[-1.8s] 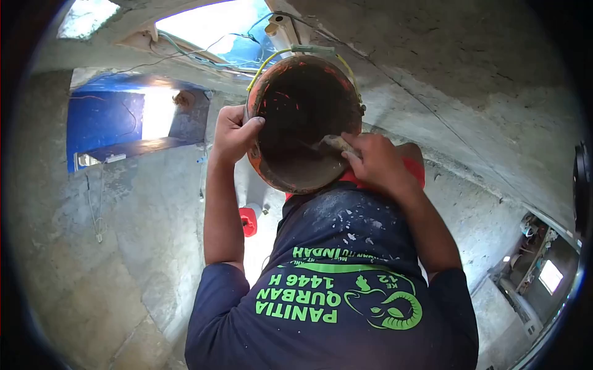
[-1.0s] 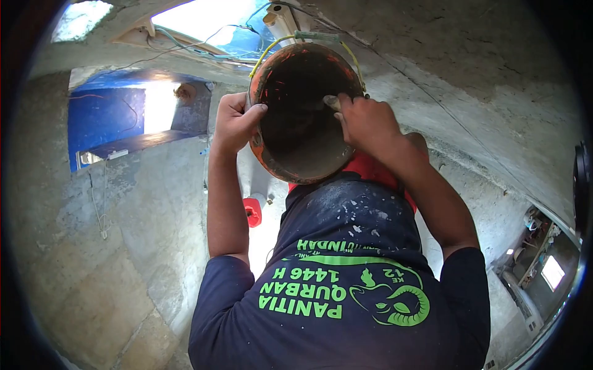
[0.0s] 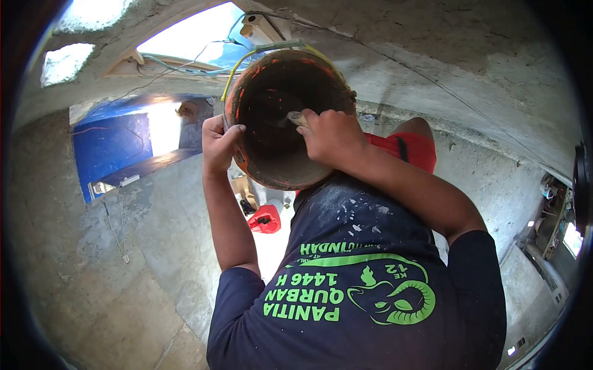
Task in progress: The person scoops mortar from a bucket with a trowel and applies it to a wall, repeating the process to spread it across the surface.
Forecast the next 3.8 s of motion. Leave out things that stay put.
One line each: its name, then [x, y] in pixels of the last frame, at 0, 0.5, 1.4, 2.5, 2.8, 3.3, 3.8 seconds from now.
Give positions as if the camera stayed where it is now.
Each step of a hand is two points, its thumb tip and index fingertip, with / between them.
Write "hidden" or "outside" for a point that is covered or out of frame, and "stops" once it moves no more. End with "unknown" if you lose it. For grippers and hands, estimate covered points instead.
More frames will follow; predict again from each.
orange mortar-coated bucket: [289, 119] [293, 120] [293, 119] [309, 113] stops
metal trowel with wooden handle: [291, 117] [313, 113] [317, 114] [331, 110] [359, 104] [339, 116] [323, 124]
left hand: [241, 126]/[242, 131] [246, 121]/[246, 130] [246, 123]/[250, 127] [263, 106]/[257, 118] stops
right hand: [303, 132]/[313, 123] [329, 121]/[337, 122] [338, 133]/[343, 124] [347, 114]/[355, 110] [378, 118]/[381, 108] [356, 131]/[355, 121] [338, 124]/[343, 122]

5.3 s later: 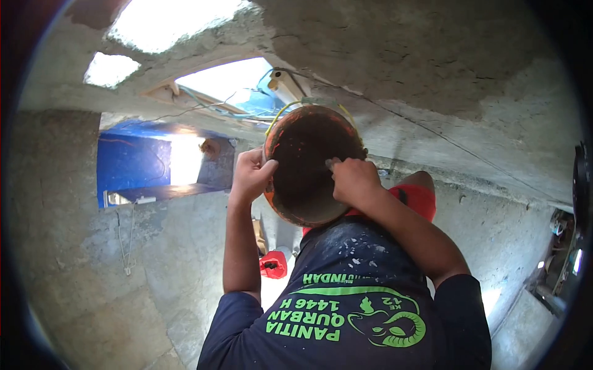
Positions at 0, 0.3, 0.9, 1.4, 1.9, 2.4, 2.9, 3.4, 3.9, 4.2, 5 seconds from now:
orange mortar-coated bucket: [312, 166] [311, 167] [306, 167] [307, 168] [310, 166] [315, 165] [310, 167] [292, 162] [301, 176] [299, 185] [252, 196]
metal trowel with wooden handle: [329, 164] [326, 173] [320, 156] [318, 183] [317, 178] [329, 174] [330, 165] [318, 175] [325, 179] [327, 177] [299, 188]
left hand: [273, 162]/[269, 171] [273, 165]/[277, 165] [266, 163]/[262, 171] [264, 164]/[264, 171] [271, 157]/[270, 164] [278, 153]/[278, 160] [273, 163]/[277, 163] [254, 190]/[257, 184] [262, 185]/[264, 191] [260, 182]/[264, 188] [212, 167]/[215, 176]
right hand: [342, 184]/[340, 174] [339, 179]/[344, 178] [328, 168]/[330, 163] [327, 193]/[330, 186] [332, 194]/[329, 177] [343, 188]/[341, 180] [344, 176]/[347, 174] [331, 200]/[328, 177] [339, 195]/[342, 186] [336, 188]/[344, 178] [306, 179]/[319, 190]

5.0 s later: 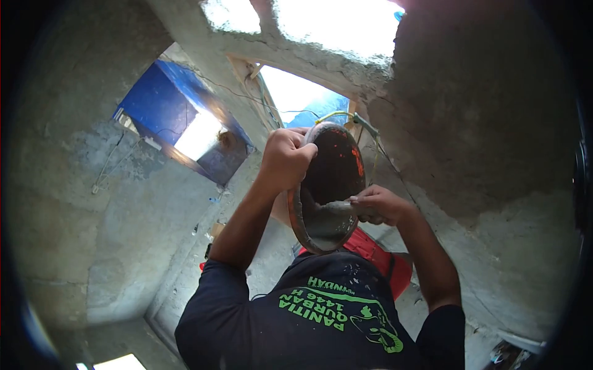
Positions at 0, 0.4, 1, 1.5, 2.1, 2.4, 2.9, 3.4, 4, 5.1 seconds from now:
orange mortar-coated bucket: [323, 188] [300, 120] [305, 30] [319, 77] [314, 101] [324, 131] [345, 148] [341, 171] [357, 187] [361, 201]
metal trowel with wooden handle: [341, 206] [354, 145] outside outside [436, 23] [427, 106] [474, 95] [404, 205] [374, 214] [351, 214]
left hand: [311, 149]/[303, 157] [247, 88]/[254, 77] outside [223, 21]/[240, 12] [233, 58]/[250, 52] [263, 104]/[270, 99] [300, 127]/[305, 116] [309, 154]/[316, 154] [331, 172]/[336, 169] [351, 175]/[352, 178]
right hand: [352, 202]/[354, 216] [396, 159]/[385, 175] [503, 27]/[480, 12] [484, 30]/outside [464, 78]/[448, 23] [443, 154]/[449, 117] [487, 139]/[484, 104] [408, 230]/[410, 219] [385, 233]/[389, 218] [364, 215]/[358, 214]

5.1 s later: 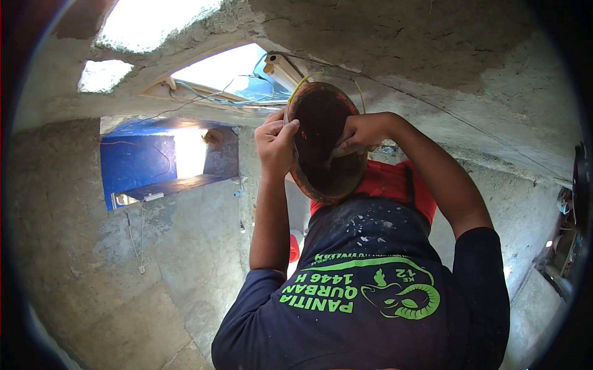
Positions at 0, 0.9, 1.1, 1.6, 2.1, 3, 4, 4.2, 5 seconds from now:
orange mortar-coated bucket: [325, 143] [190, 104] [184, 101] [217, 124] [178, 132] [239, 129] [108, 102] [79, 95] [117, 111]
metal trowel with wooden handle: [332, 155] outside hidden hidden [262, 2] [276, 130] hidden hidden hidden
left hand: [295, 125]/[299, 126] [133, 144]/[135, 124] [126, 143]/[126, 123] [164, 141]/[168, 127] [140, 173]/[134, 157] [203, 144]/[209, 142] [70, 160]/[72, 136] [47, 168]/[50, 144] [81, 172]/[87, 157]
right hand: [345, 148]/[341, 149] outside unknown

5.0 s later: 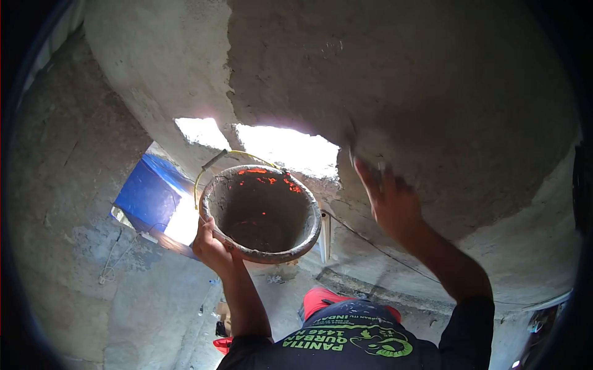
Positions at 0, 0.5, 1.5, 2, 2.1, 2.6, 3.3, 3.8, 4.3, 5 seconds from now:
orange mortar-coated bucket: [260, 214] [264, 208] [268, 217] [268, 227] [268, 228] [268, 232] [247, 206] [233, 173] [229, 167] [237, 166]
metal trowel with wooden handle: [352, 151] [371, 163] [386, 193] [391, 220] [390, 228] [358, 253] [328, 245] [316, 223] [308, 229] [304, 229]
left hand: [208, 223]/[212, 214] [213, 210]/[218, 202] [217, 222]/[225, 216] [215, 233]/[220, 225] [218, 234]/[221, 226] [222, 240]/[221, 226] [206, 220]/[209, 217] [191, 200]/[194, 201] [185, 198]/[187, 194] [187, 204]/[194, 195]
right hand: [379, 189]/[361, 161] [395, 198]/[378, 174] [407, 226]/[399, 211] [407, 247]/[403, 233] [404, 255]/[402, 243] [382, 267]/[377, 263] [351, 252]/[337, 263] [341, 236]/[324, 248] [332, 242]/[316, 254] [320, 259]/[310, 258]

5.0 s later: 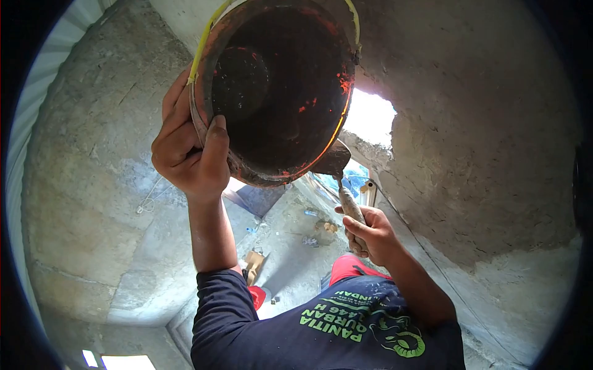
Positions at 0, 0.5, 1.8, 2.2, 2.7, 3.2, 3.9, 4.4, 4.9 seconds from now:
orange mortar-coated bucket: [272, 92] [270, 92] [269, 87] [263, 90] [270, 84] [255, 88] [264, 79] [254, 77] [233, 78]
left hand: [218, 121]/[225, 113] [215, 121]/[224, 106] [210, 108]/[218, 103] [205, 114]/[215, 106] [209, 118]/[220, 103] [195, 111]/[204, 97] [195, 111]/[205, 91] [187, 107]/[194, 92] [169, 104]/[175, 93]
right hand: [347, 218]/[338, 216] [349, 214]/[342, 216] [353, 220]/[342, 214] [348, 218]/[352, 226] [344, 218]/[336, 211] [348, 219]/[349, 225] [349, 221]/[345, 221] [351, 222]/[348, 223] [359, 219]/[352, 201]

